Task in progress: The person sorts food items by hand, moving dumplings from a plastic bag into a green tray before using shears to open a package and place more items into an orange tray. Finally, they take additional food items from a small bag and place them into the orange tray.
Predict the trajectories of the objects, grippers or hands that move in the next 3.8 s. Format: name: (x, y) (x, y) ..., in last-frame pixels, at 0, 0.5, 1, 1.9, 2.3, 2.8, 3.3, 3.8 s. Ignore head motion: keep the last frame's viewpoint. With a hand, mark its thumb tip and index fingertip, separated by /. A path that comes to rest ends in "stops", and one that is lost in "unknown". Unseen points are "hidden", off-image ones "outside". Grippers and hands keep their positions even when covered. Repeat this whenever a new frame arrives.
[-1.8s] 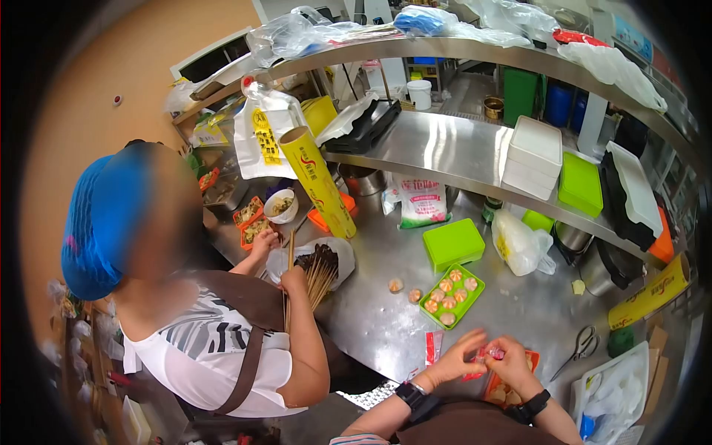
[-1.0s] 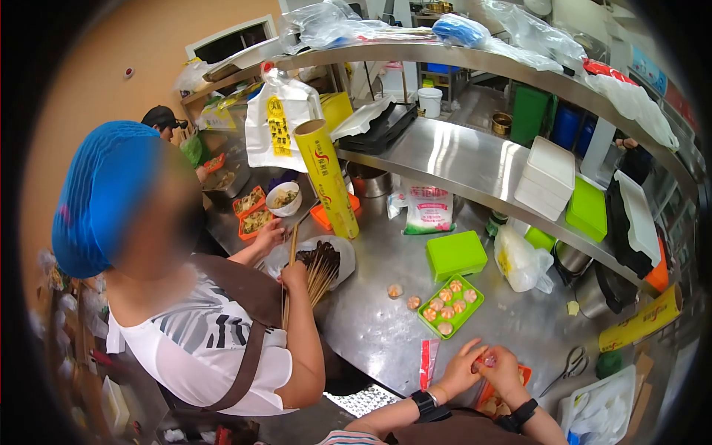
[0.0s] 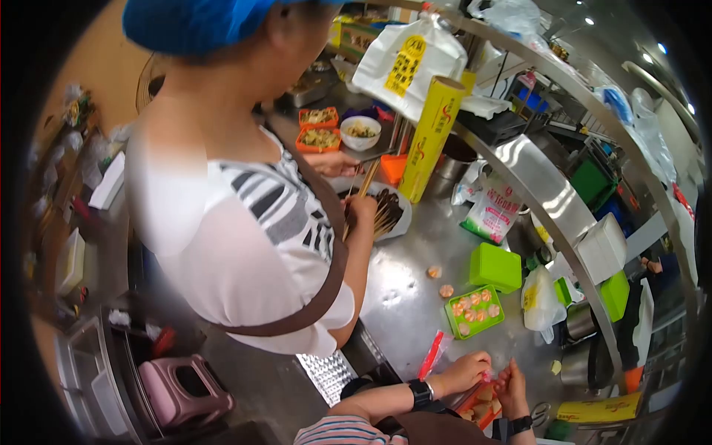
small red and clear plastic food bag: (485, 378) (479, 391) (464, 386) (465, 380) (465, 371) (470, 381) (475, 372) (476, 370)
left hand: (482, 375)/(487, 371) (477, 383)/(480, 380) (477, 379)/(480, 375) (475, 376)/(485, 367) (469, 356)/(461, 364) (494, 360)/(499, 361) (488, 386)/(504, 369) (486, 379)/(506, 372)
right hand: (514, 360)/(510, 373) (522, 356)/(510, 364) (486, 380)/(487, 364) (473, 375)/(488, 352) (482, 373)/(487, 368) (490, 375)/(492, 370) stops

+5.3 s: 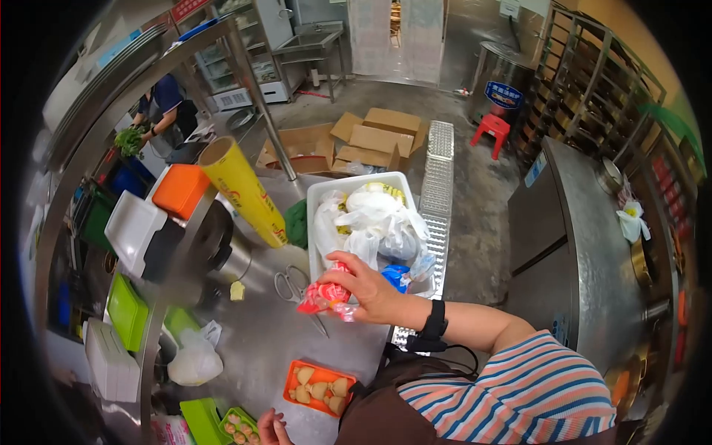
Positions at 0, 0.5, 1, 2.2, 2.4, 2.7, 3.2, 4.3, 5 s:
small red and clear plastic food bag: (328, 294) (349, 277) stops
green tray of striped balls: (240, 429) (240, 429) (240, 429) (240, 429) (240, 429) (247, 434) (253, 425) (260, 422) (260, 422)
orange tray of dumplings: (319, 388) (319, 388) (319, 388) (311, 370) (312, 369) (312, 369) (311, 368) (308, 373) (304, 370)
orange and white striped ball: outside outside outside outside outside outside outside outside (302, 425)
left hand: (277, 424)/(272, 414) (300, 429)/(298, 424) (303, 423)/(304, 420) outside outside outside outside outside (309, 419)/(302, 419)
right hand: (333, 320)/(329, 287) (383, 264)/(379, 235) (373, 257)/(372, 228) (336, 365)/(317, 350) (336, 362)/(318, 346) (336, 362)/(319, 347) (336, 361)/(319, 347) (330, 368)/(314, 349) (351, 367)/(339, 355)

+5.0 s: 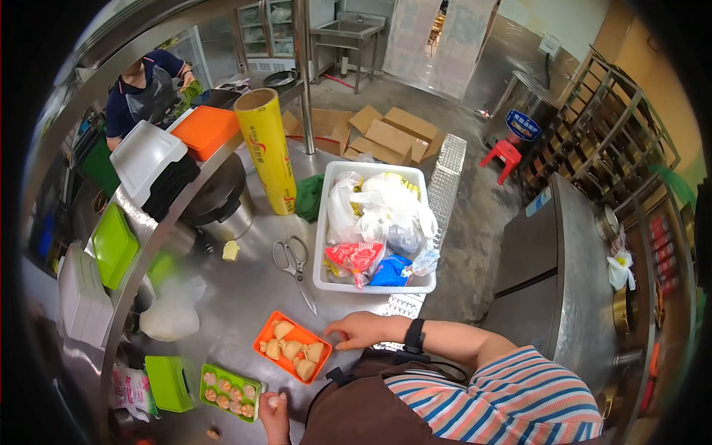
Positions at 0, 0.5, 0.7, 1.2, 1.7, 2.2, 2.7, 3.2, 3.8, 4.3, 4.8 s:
small red and clear plastic food bag: (355, 259) (346, 259) (351, 248) (276, 393) (274, 409) (280, 401) (280, 376) (254, 382) (289, 427) (275, 429) (273, 430)
orange and white striped ball: (274, 402) (287, 386) (299, 390) stops
yellow rubber band: hidden hidden hidden hidden hidden hidden (270, 355) (240, 363) (225, 362) (217, 361) (217, 361)
left hand: (282, 396)/(275, 395) (283, 396)/(271, 385) (277, 404)/(267, 393) (275, 404)/(242, 381) (278, 409)/(265, 397) (280, 401)/(253, 386) (288, 376)/(268, 363) (256, 383)/(237, 367) (293, 435)/(276, 429) (282, 434)/(267, 441) outside
right hand: (339, 348)/(328, 334) (367, 267)/(356, 253) (361, 262)/(354, 238) (281, 398)/(261, 384) (277, 413)/(264, 397) (335, 335)/(328, 324) (282, 370)/(273, 365) (244, 366)/(242, 362) (248, 360)/(244, 358) (263, 432)/(257, 424) (262, 427)/(258, 422)

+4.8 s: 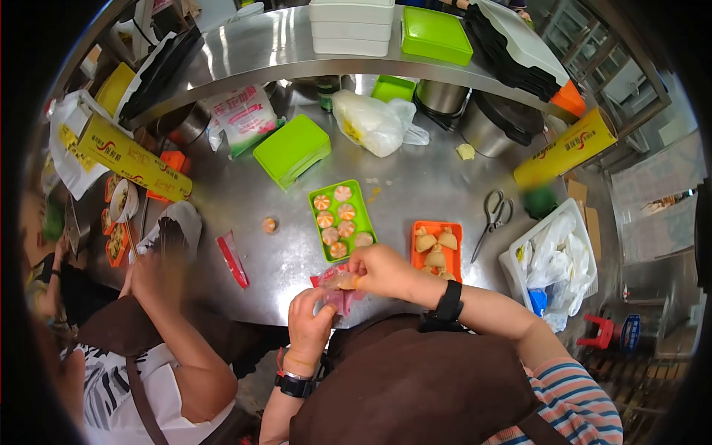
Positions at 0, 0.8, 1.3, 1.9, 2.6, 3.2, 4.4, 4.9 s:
small red and clear plastic food bag: (337, 288) (339, 284) (341, 286) (347, 282) (352, 287) (355, 302) (374, 289) (373, 289)
orange and white striped ball: (397, 290) (397, 290) (397, 290) (384, 282) (359, 294) (357, 309) hidden hidden
orange and white striped ball: (269, 225) (273, 226) (341, 296) hidden hidden hidden hidden hidden
left hand: (331, 312)/(332, 307) (278, 232)/(273, 219) (338, 302)/(331, 279) (324, 289)/(328, 284) (334, 295)/(336, 277) (338, 303)/(343, 285) (370, 300)/(364, 276) (362, 293)/(362, 288)
right hand: (352, 280)/(355, 273) (352, 272)/(353, 271) (346, 267)/(345, 267) (395, 297)/(385, 290) (370, 281)/(363, 265) (376, 286)/(372, 279) (382, 280)/(375, 267) (388, 283)/(380, 265)

